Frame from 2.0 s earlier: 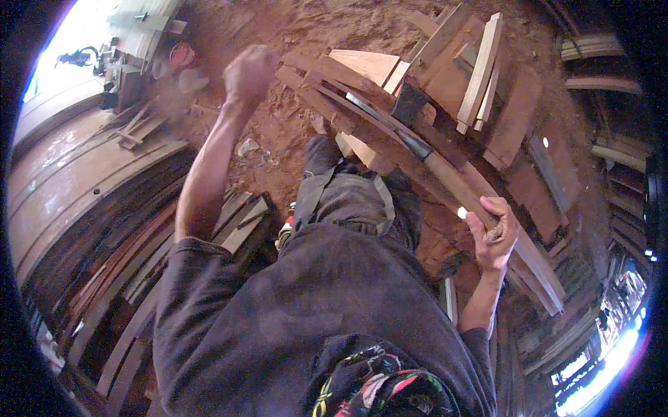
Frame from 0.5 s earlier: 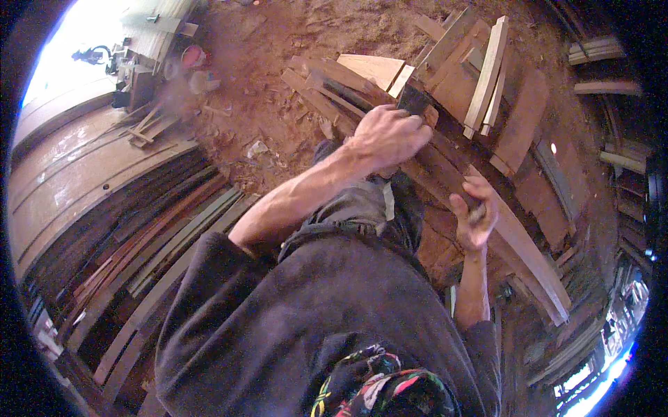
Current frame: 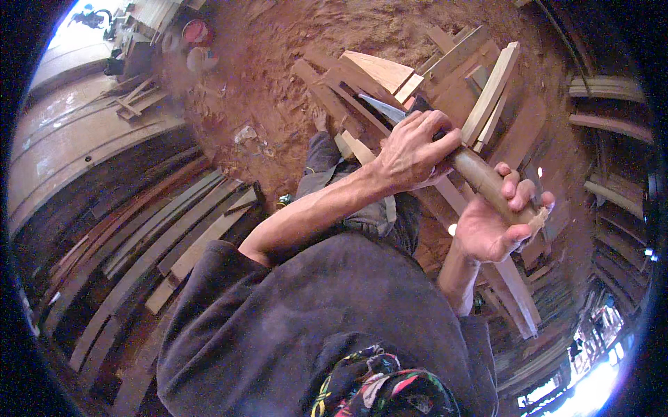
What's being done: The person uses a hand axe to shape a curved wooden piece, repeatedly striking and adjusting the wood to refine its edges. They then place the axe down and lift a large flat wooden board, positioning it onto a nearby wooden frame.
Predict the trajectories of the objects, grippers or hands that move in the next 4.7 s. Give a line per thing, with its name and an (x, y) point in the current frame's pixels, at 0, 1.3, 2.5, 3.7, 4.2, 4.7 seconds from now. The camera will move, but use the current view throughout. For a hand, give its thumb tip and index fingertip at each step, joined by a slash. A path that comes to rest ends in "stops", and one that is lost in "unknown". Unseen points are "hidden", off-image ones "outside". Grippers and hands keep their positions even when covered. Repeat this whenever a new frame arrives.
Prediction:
long chisel with wooden handle: (444, 146) (404, 119) (463, 110) (465, 197) (458, 194) (440, 174)
left hand: (449, 163)/(455, 141) (428, 127)/(430, 114) (482, 129)/(475, 109) (468, 227)/(472, 205) (465, 214)/(472, 201) (443, 191)/(457, 180)
right hand: (526, 239)/(549, 195) (483, 164)/(508, 166) (513, 60)/(521, 76) (531, 250)/(528, 240) (519, 245)/(508, 235) (471, 202)/(476, 204)

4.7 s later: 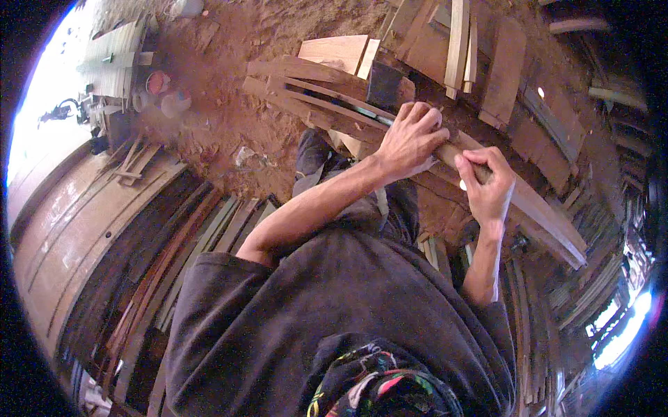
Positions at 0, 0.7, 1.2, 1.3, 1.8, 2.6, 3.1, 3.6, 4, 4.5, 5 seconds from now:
long chisel with wooden handle: (420, 137) (417, 137) (396, 123) (390, 131) (458, 166) (436, 143) (427, 145) (432, 142) (424, 140) (412, 140) (411, 133)
left hand: (432, 152)/(441, 135) (431, 154)/(448, 138) (410, 138)/(416, 129) (424, 143)/(430, 134) (485, 186)/(485, 174) (453, 159)/(457, 148) (450, 157)/(457, 145) (447, 157)/(453, 145) (439, 155)/(449, 142) (425, 151)/(436, 141) (423, 143)/(434, 130)
right hand: (462, 157)/(469, 156) (456, 149)/(465, 151) (436, 162)/(447, 139) (448, 177)/(460, 152) (514, 224)/(520, 200) (507, 175)/(505, 175) (495, 179)/(504, 182) (496, 176)/(496, 176) (498, 171)/(498, 172) (481, 165)/(488, 162) (478, 160)/(481, 157)

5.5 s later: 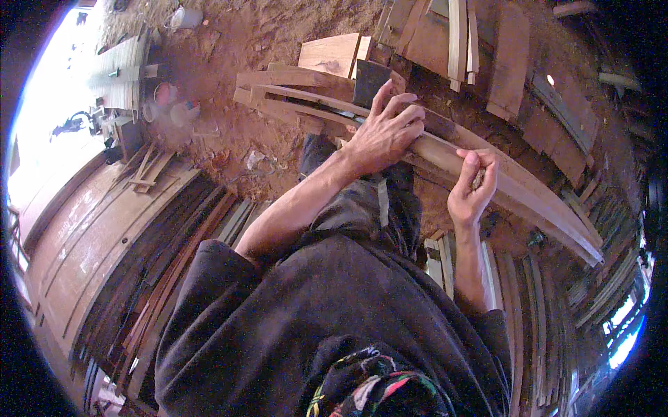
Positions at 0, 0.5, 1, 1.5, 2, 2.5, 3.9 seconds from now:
long chisel with wooden handle: (395, 133) (376, 128) (410, 151) (395, 137) (387, 143) (264, 199) (360, 309)
hand axe with dark head: (375, 83) (375, 83) (375, 83) (375, 83) (375, 83) (375, 83) (383, 326)
left hand: (411, 139)/(418, 131) (394, 142)/(398, 131) (439, 161)/(442, 150) (410, 147)/(419, 136) (422, 149)/(429, 140) (276, 199)/(269, 189) (330, 174)/(349, 163)
right hand: (468, 159)/(468, 161) (432, 159)/(441, 142) (474, 195)/(486, 192) (449, 163)/(459, 162) (475, 184)/(481, 175) (418, 115)/(422, 96) (357, 316)/(364, 303)

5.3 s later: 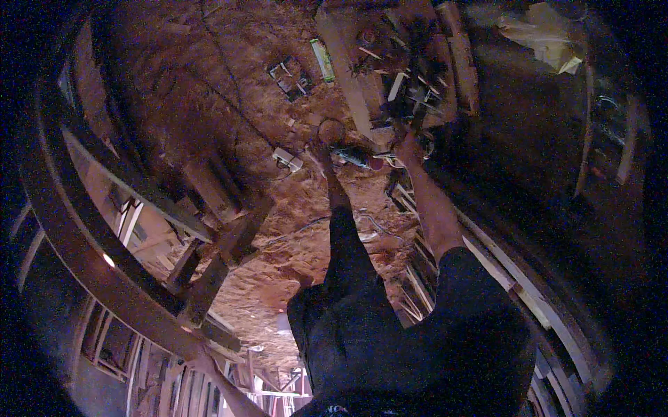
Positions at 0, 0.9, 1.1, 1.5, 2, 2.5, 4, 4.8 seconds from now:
hand axe with dark head: (414, 113) (394, 93) (394, 93) hidden hidden hidden hidden hidden
wide flat wooden board: (191, 344) (191, 344) (191, 344) (191, 344) (191, 344) (213, 289) outside outside
left hand: (196, 346)/(184, 356) (203, 350)/(190, 359) (217, 356)/(204, 363) (241, 373)/(236, 384) (257, 335)/(260, 331) (214, 271)/(220, 268) outside outside
right hand: (395, 140)/(408, 127) (405, 121)/(416, 114) (401, 118)/(410, 110) (334, 178)/(339, 163) (182, 377)/(169, 374) (189, 375)/(187, 363) (237, 405)/(216, 398) outside

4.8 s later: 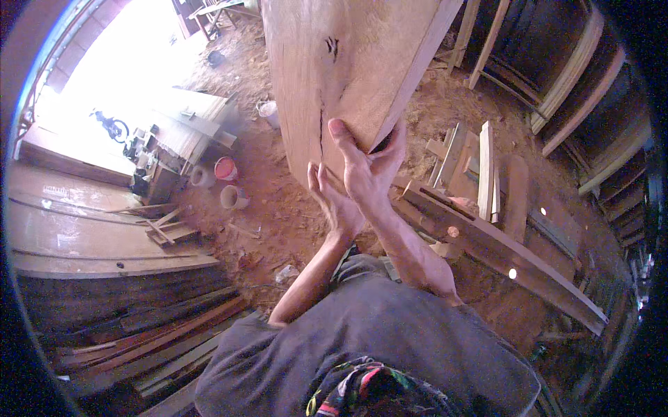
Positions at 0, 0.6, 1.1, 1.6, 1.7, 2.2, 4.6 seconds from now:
wide flat wooden board: (344, 68) (225, 128) (212, 137) (290, 164) (339, 175) (435, 158) (504, 163)
left hand: (357, 181)/(321, 167) (250, 178)/(238, 159) (232, 194)/(227, 171) (220, 184)/(225, 162) (226, 179)/(239, 155) (269, 135)/(296, 118) (469, 112)/(469, 110)
right hand: (328, 127)/(359, 106) (393, 129)/(400, 115) (402, 171)/(388, 165) (436, 218)/(430, 206) (464, 208)/(454, 194) (475, 122)/(456, 74) unknown

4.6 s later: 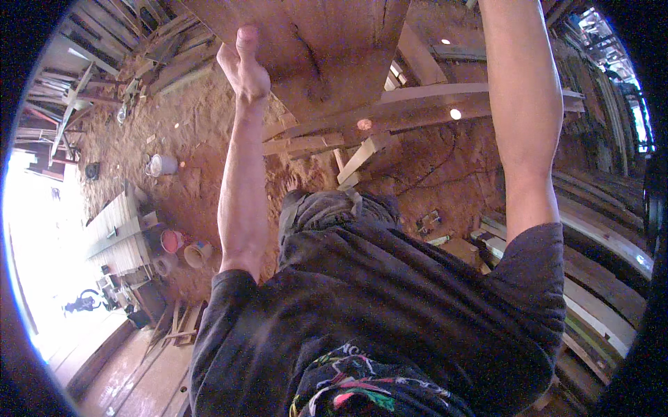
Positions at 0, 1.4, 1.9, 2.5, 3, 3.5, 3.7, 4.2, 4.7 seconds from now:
wide flat wooden board: (324, 31) (319, 9) outside outside outside (351, 22) (305, 34) (323, 30) outside
left hand: (240, 27)/(253, 21) (262, 16)/(268, 9) (256, 17)/(258, 10) (250, 29)/(240, 20) (260, 11)/(253, 9) outside (227, 26)/(233, 32) (255, 7)/(247, 12) unknown

